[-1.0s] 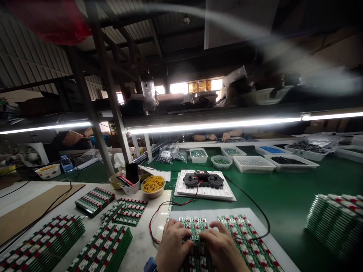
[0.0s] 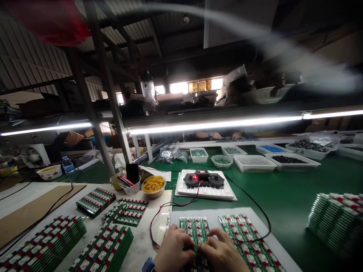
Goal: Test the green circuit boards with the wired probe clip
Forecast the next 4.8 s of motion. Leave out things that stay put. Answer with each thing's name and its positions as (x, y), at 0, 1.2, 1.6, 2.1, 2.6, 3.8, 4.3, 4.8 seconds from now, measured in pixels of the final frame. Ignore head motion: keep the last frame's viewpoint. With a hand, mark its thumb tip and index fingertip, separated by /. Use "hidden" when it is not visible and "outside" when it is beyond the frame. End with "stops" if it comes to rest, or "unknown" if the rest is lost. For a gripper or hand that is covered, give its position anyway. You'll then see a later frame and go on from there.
wired probe clip: (196, 249) (198, 246) (198, 246) (200, 250) (200, 257) hidden (194, 253) (198, 254)
left hand: (193, 254)/(196, 248) (191, 250)/(195, 243) (191, 249)/(195, 243) (194, 255)/(198, 248) (195, 264)/(198, 254) unknown
right hand: (207, 249)/(201, 250) (213, 245)/(205, 247) (209, 244)/(206, 250) (210, 250)/(206, 255) (209, 258)/(209, 266) unknown

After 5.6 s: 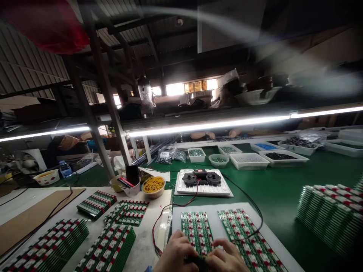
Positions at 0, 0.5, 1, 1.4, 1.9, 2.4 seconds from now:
left hand: outside/(200, 259) (194, 271)/(198, 257) (195, 267)/(196, 257) (194, 269)/(196, 256) (194, 265)/(197, 255) (192, 267)/(198, 259)

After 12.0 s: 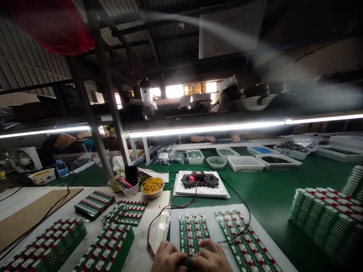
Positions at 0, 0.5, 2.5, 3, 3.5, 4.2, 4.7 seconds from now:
wired probe clip: (189, 261) (187, 249) hidden hidden (187, 250) (187, 240) (186, 241)
right hand: (191, 259)/(194, 263) (196, 250)/(192, 256) unknown

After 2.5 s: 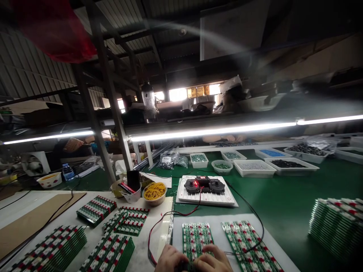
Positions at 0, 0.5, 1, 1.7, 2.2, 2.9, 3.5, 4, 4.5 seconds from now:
wired probe clip: hidden hidden (191, 267) (191, 254) (190, 256) (190, 255) (190, 255) (189, 256) (189, 246)

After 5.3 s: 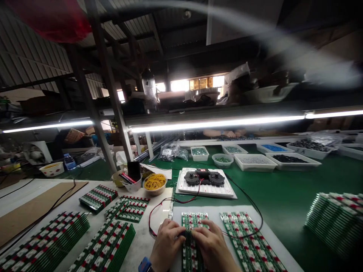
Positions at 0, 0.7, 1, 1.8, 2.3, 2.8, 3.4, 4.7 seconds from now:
right hand: (199, 240)/(188, 234) (196, 236)/(192, 239) (196, 235)/(192, 239) (193, 235)/(190, 230) (195, 231)/(191, 231) (194, 229)/(195, 236) (195, 230)/(195, 235) (195, 233)/(194, 235)

